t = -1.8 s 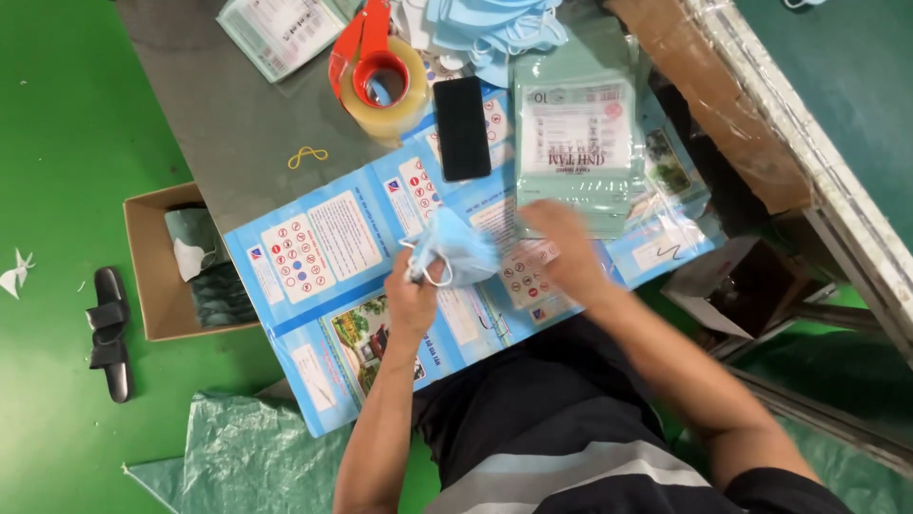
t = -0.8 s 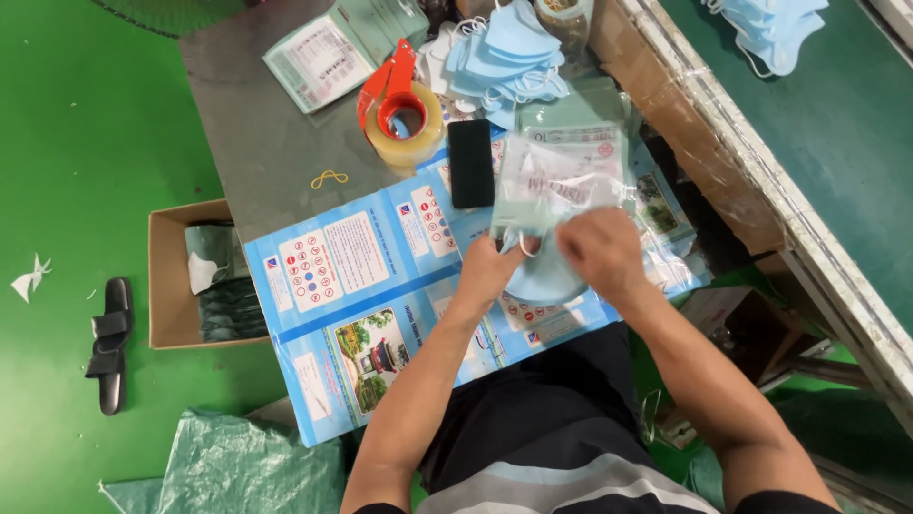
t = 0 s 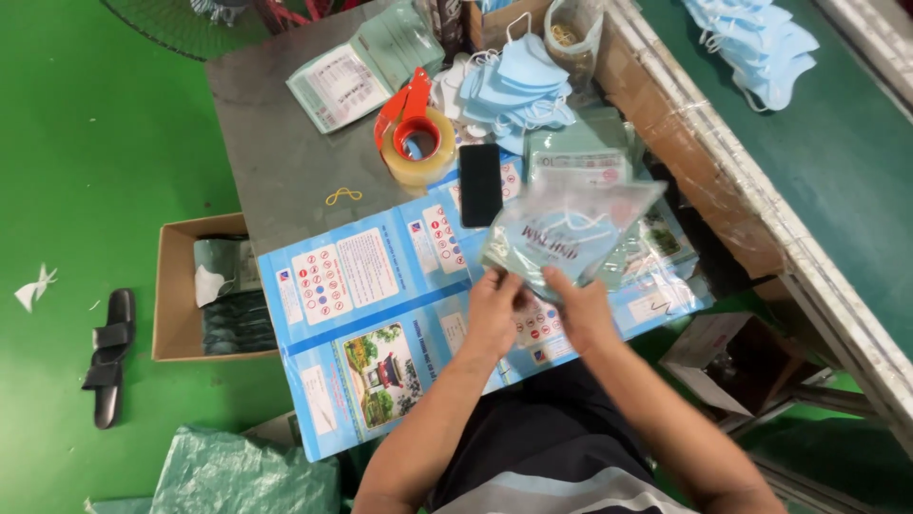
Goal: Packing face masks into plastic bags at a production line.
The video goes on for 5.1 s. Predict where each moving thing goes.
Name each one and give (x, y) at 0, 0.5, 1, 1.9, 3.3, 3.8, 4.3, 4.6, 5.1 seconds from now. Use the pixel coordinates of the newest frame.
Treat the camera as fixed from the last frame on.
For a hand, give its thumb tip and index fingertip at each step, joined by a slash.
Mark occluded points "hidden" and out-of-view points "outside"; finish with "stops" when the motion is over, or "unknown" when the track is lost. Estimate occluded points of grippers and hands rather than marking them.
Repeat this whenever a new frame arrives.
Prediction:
stack of blue face masks: (565, 243) (548, 280) (549, 312) (579, 324) hidden hidden hidden hidden hidden
clear printed plastic bag: (571, 233) (542, 277) (554, 307) (587, 317) hidden hidden hidden hidden hidden
stack of blue face masks: (772, 66) (772, 66) (772, 66) (772, 66) (772, 66) (772, 66) (747, 6) (711, 99) (508, 281)
left hand: (521, 274)/(526, 273) (503, 287)/(501, 285) (537, 312)/(537, 299) (545, 312)/(554, 299) unknown
right hand: (548, 276)/(550, 261) (558, 319)/(569, 285) (564, 310)/(565, 297) (594, 309)/(594, 301) outside outside/(816, 15) (729, 34)/(768, 9) (705, 133)/(715, 99) (580, 316)/(571, 246)

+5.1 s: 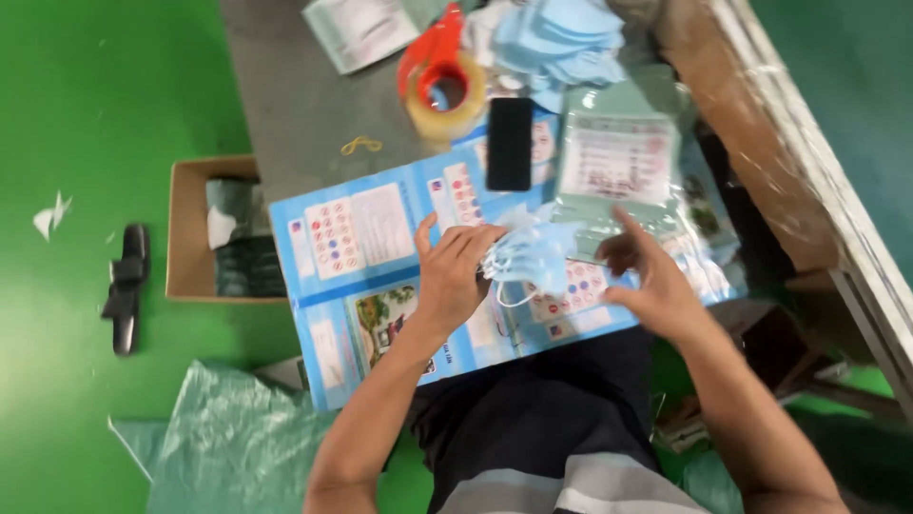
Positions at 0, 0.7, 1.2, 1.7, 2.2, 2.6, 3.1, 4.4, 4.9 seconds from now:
stack of blue face masks: (532, 253) (487, 246) (492, 264) (504, 227) (537, 240) (534, 246) (503, 265) (535, 286) (538, 265)
clear printed plastic bag: (618, 167) (618, 167) (618, 167) (618, 167) (618, 167) (618, 167) (618, 167) (570, 173) (622, 161)
left hand: (480, 256)/(500, 231) (493, 288)/(465, 224) (481, 282)/(468, 232) (505, 276)/(462, 212) (528, 295)/(516, 252) (534, 306)/(515, 260) (495, 285)/(473, 245) (525, 249)/(517, 242) (527, 268)/(523, 252)
right hand: (605, 297)/(603, 219) (497, 295)/(519, 201) (492, 273)/(510, 210) (535, 224)/(519, 221) (555, 242)/(534, 237) (556, 243)/(533, 238) (516, 284)/(529, 256) (546, 266)/(550, 260) (572, 227)/(576, 204)

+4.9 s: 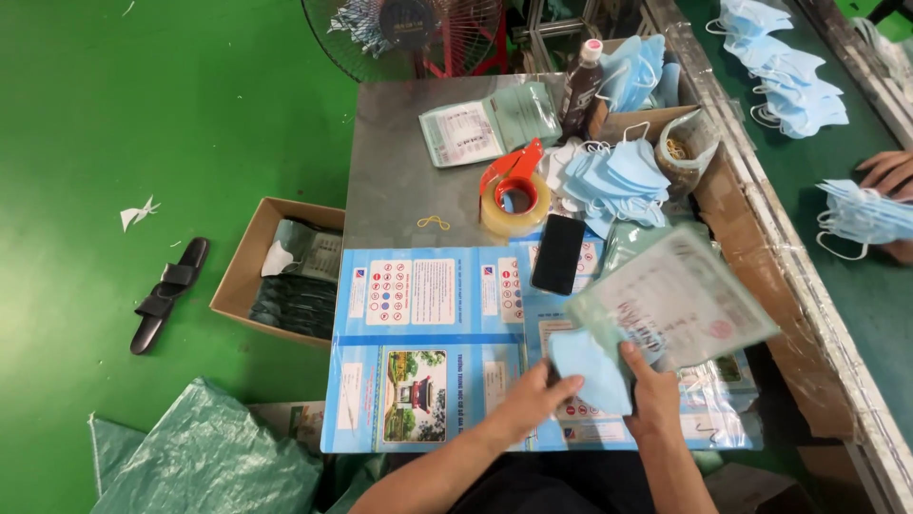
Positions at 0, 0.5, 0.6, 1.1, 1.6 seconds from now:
stack of blue face masks: (589, 370) (595, 374) (584, 358) (605, 405) (602, 407)
clear printed plastic bag: (673, 304) (613, 381) (597, 351) (605, 399) (602, 403)
left hand: (575, 371)/(570, 358) (554, 345)/(559, 345) (544, 340)/(548, 341) (592, 404)/(591, 362) (592, 401)/(592, 394)
right hand: (624, 346)/(628, 328) (539, 418)/(533, 407) (537, 471)/(533, 458) (625, 396)/(628, 386) (613, 399)/(614, 393)

